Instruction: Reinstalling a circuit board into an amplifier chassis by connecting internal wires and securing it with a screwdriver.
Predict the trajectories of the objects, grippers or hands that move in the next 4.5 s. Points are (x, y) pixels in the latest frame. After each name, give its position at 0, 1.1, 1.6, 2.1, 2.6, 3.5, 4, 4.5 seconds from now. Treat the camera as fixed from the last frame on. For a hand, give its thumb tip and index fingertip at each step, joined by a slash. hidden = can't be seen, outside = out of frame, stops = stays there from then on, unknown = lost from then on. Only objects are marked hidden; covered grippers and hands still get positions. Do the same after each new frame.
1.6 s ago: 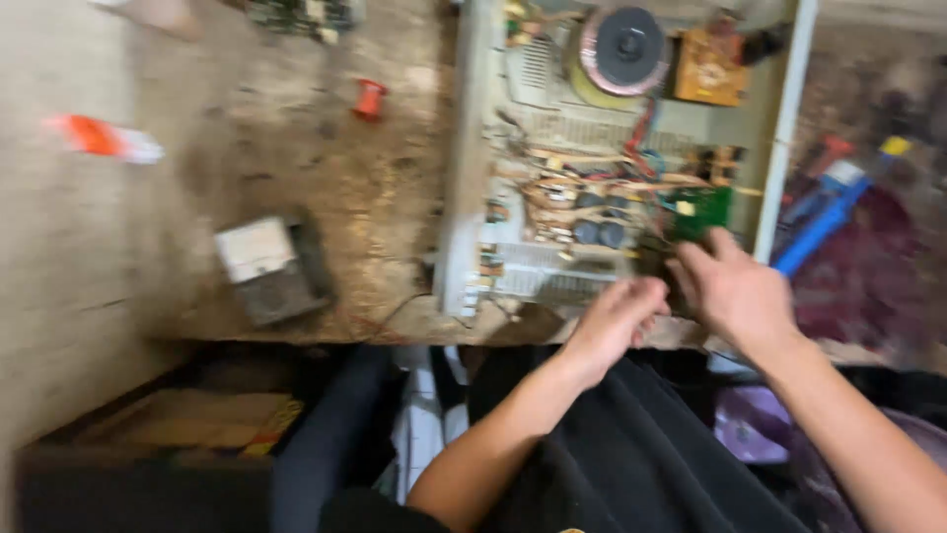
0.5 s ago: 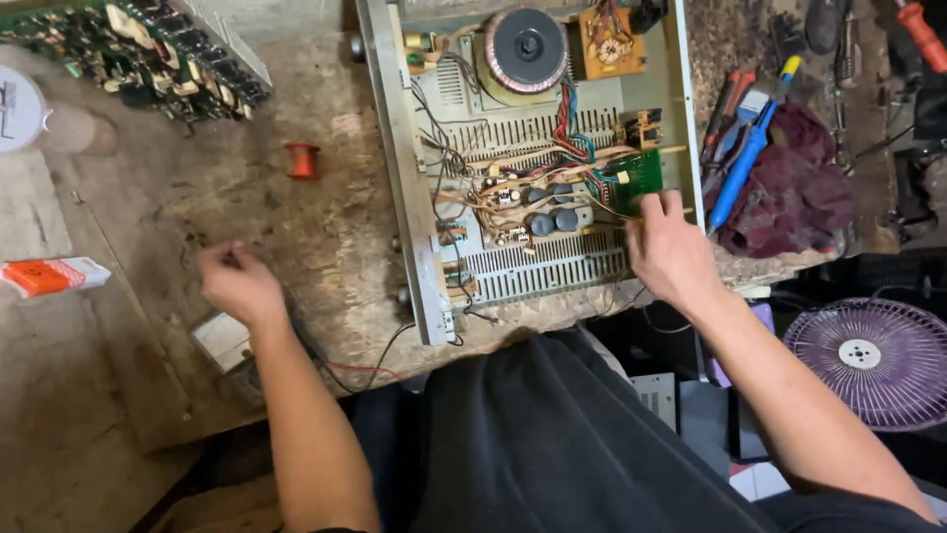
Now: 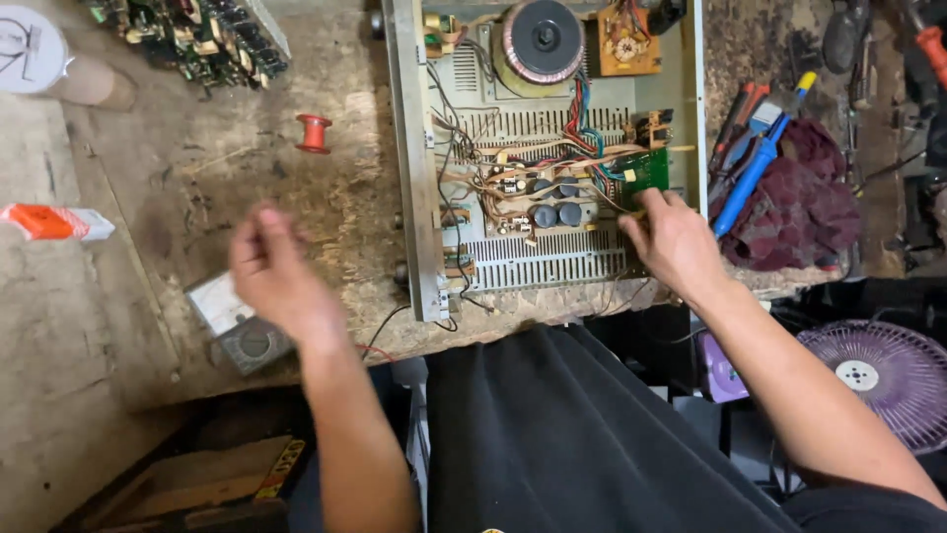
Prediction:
yellow and black screwdriver: (630, 215) (591, 268) (533, 251) (523, 244) (517, 242) (498, 231) (506, 230) (514, 229)
left hand: (264, 213)/(264, 209) (518, 230)/(531, 228) (508, 233)/(516, 227) (506, 235)/(509, 228) (504, 237)/(505, 237) (506, 248)/(490, 241) (505, 246)/(491, 240) (494, 231)/(507, 241)
right hand: (626, 221)/(637, 207) (607, 292)/(600, 280) (528, 257)/(520, 244) (519, 256)/(511, 242) (516, 254)/(509, 239) (511, 247)/(502, 241) (504, 244)/(500, 229) (503, 246)/(499, 232)

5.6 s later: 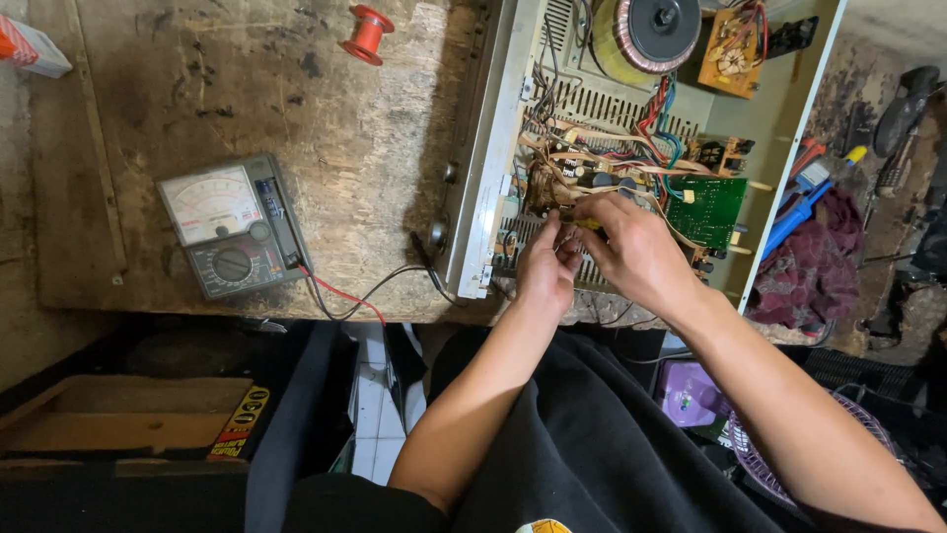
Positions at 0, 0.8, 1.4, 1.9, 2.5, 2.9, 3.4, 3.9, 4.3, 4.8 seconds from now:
yellow and black screwdriver: (587, 224) (577, 221) (586, 226) (582, 225) (584, 225) (581, 222) (582, 224) (578, 227) (566, 220) (564, 219)
left hand: (552, 214)/(559, 219) (548, 214)/(553, 224) (554, 213)/(558, 227) (554, 211)/(557, 222) (553, 212)/(561, 219) (550, 210)/(557, 220) (550, 215)/(558, 223) (562, 232)/(524, 218) (556, 237)/(522, 222) (556, 234)/(526, 210)

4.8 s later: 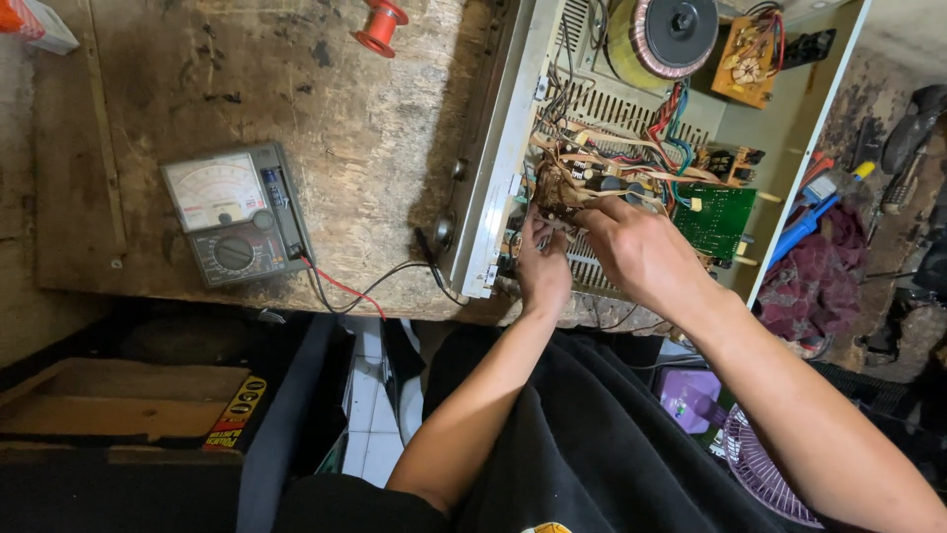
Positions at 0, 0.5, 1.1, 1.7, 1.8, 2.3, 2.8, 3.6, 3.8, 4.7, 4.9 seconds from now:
yellow and black screwdriver: (573, 221) (570, 221) (595, 219) (600, 217) (604, 222) (599, 225) (592, 222) hidden hidden (576, 225) (576, 218)
left hand: (563, 235)/(533, 209) (561, 236)/(532, 210) (564, 236)/(534, 208) (563, 232)/(542, 217) (561, 230)/(543, 221) (562, 234)/(537, 207) (560, 233)/(536, 208) (552, 207)/(561, 226) (553, 198)/(562, 216) (550, 197)/(559, 203) (542, 196)/(551, 215)
right hand: (589, 241)/(578, 230) (575, 239)/(576, 228) (576, 227)/(597, 222) (589, 234)/(589, 213) (602, 237)/(591, 225) (588, 239)/(586, 224) (573, 234)/(578, 216) (575, 208)/(592, 211) (587, 250)/(584, 232) (567, 249)/(578, 204) (567, 240)/(595, 226)

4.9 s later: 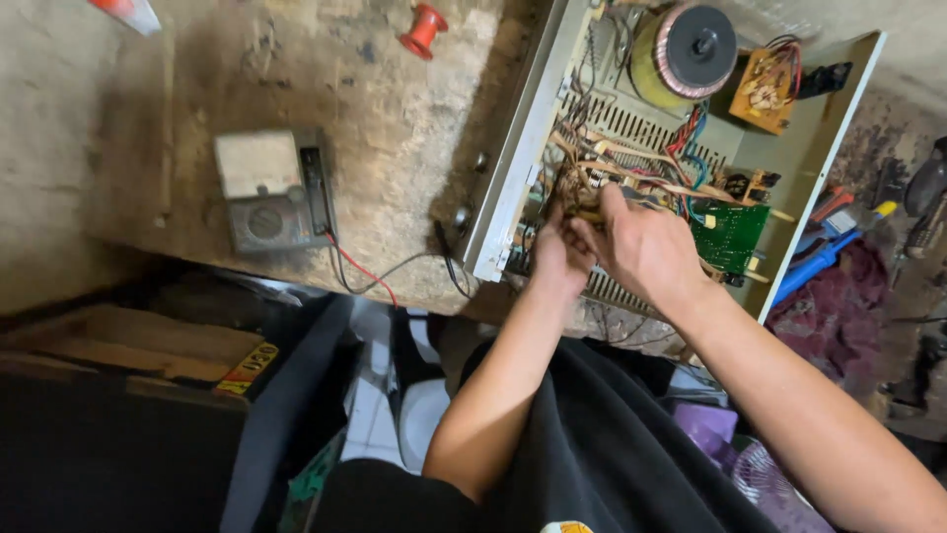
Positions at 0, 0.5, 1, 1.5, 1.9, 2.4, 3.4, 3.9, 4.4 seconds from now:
yellow and black screwdriver: (587, 215) (588, 217) (588, 219) (589, 221) (603, 227) (621, 235) (757, 310) (724, 233) (696, 201)
left hand: (558, 199)/(565, 218) (562, 209)/(571, 224) (562, 193)/(577, 219) (605, 255)/(602, 259) (362, 133)/(356, 118) (349, 155)/(350, 156) (657, 246)/(667, 251) (658, 220)/(665, 222) (654, 224)/(657, 220)
right hand: (578, 234)/(606, 224) (588, 252)/(592, 226) (594, 246)/(605, 225) (580, 238)/(602, 226) (576, 248)/(587, 224) (612, 242)/(622, 228) (762, 341)/(772, 316) (730, 260)/(735, 233) (700, 220)/(699, 196)

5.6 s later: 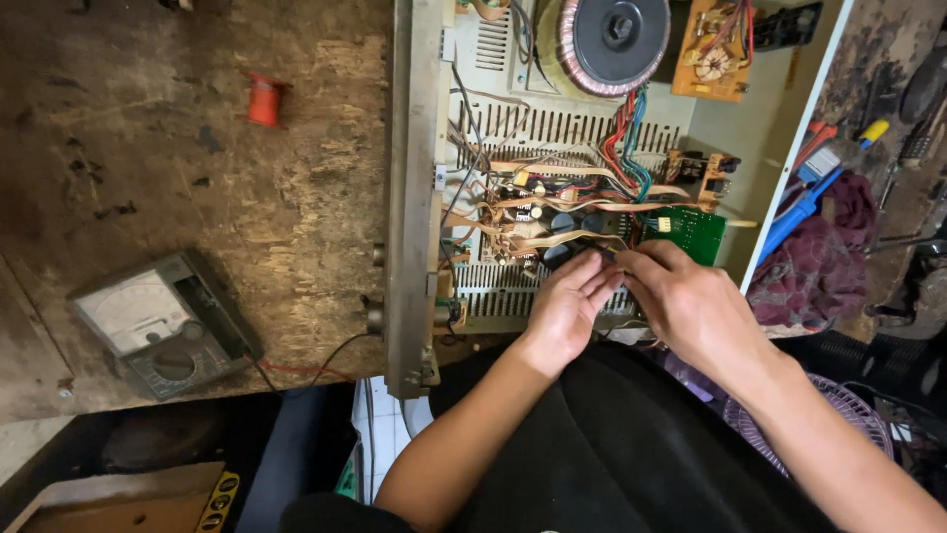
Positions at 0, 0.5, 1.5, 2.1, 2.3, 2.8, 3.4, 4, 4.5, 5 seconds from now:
yellow and black screwdriver: (614, 258) (628, 265) (634, 267) (600, 260) (614, 256) (624, 263) (623, 271) (635, 262) hidden hidden
left hand: (598, 256)/(602, 250) (597, 241)/(605, 244) (592, 241)/(603, 244) (584, 237)/(597, 237) (591, 245)/(605, 239) (586, 237)/(600, 242) (589, 232)/(598, 240) (575, 252)/(596, 251) (30, 337)/(52, 325) (143, 196)/(129, 187)
right hand: (626, 281)/(617, 265) (624, 291)/(623, 260) (623, 281)/(635, 268) (649, 308)/(619, 283) (609, 273)/(640, 279) (610, 307)/(606, 261) (611, 292)/(637, 258) (614, 281)/(648, 247) (633, 260)/(657, 258) (629, 279)/(647, 255)

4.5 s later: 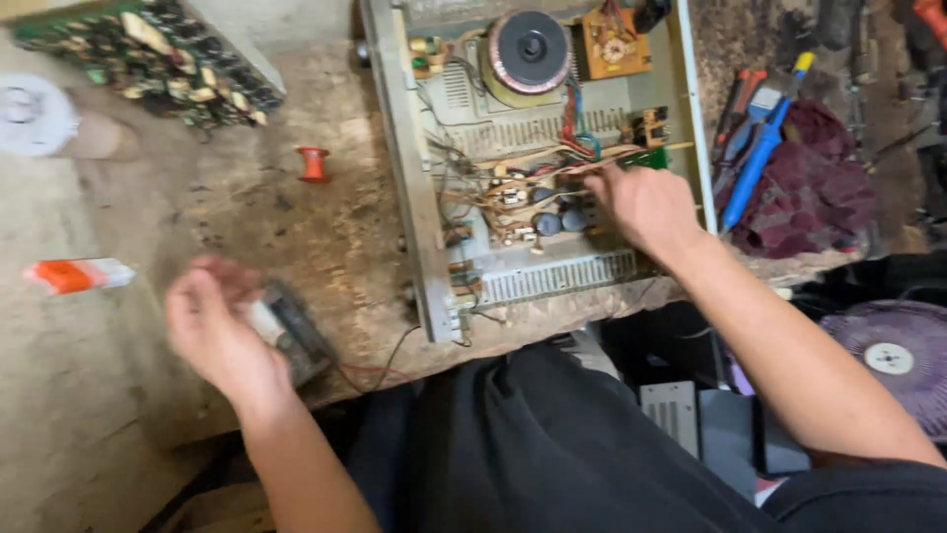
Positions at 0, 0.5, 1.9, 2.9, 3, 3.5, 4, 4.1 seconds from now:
yellow and black screwdriver: hidden hidden hidden hidden hidden (610, 186) (672, 254) (667, 250)
left hand: (199, 271)/(209, 270) (249, 248)/(240, 244) (248, 248)/(256, 239) (295, 233)/(301, 226) (294, 230)/(302, 223) (330, 193)/(340, 183) (562, 221)/(570, 213) (563, 220)/(572, 214)
right hand: (587, 180)/(613, 179) (590, 195)/(602, 177) (601, 193)/(593, 182) (597, 193)/(604, 185) (602, 195)/(602, 186) (595, 199)/(598, 186) (678, 267)/(685, 253) (676, 261)/(683, 251)

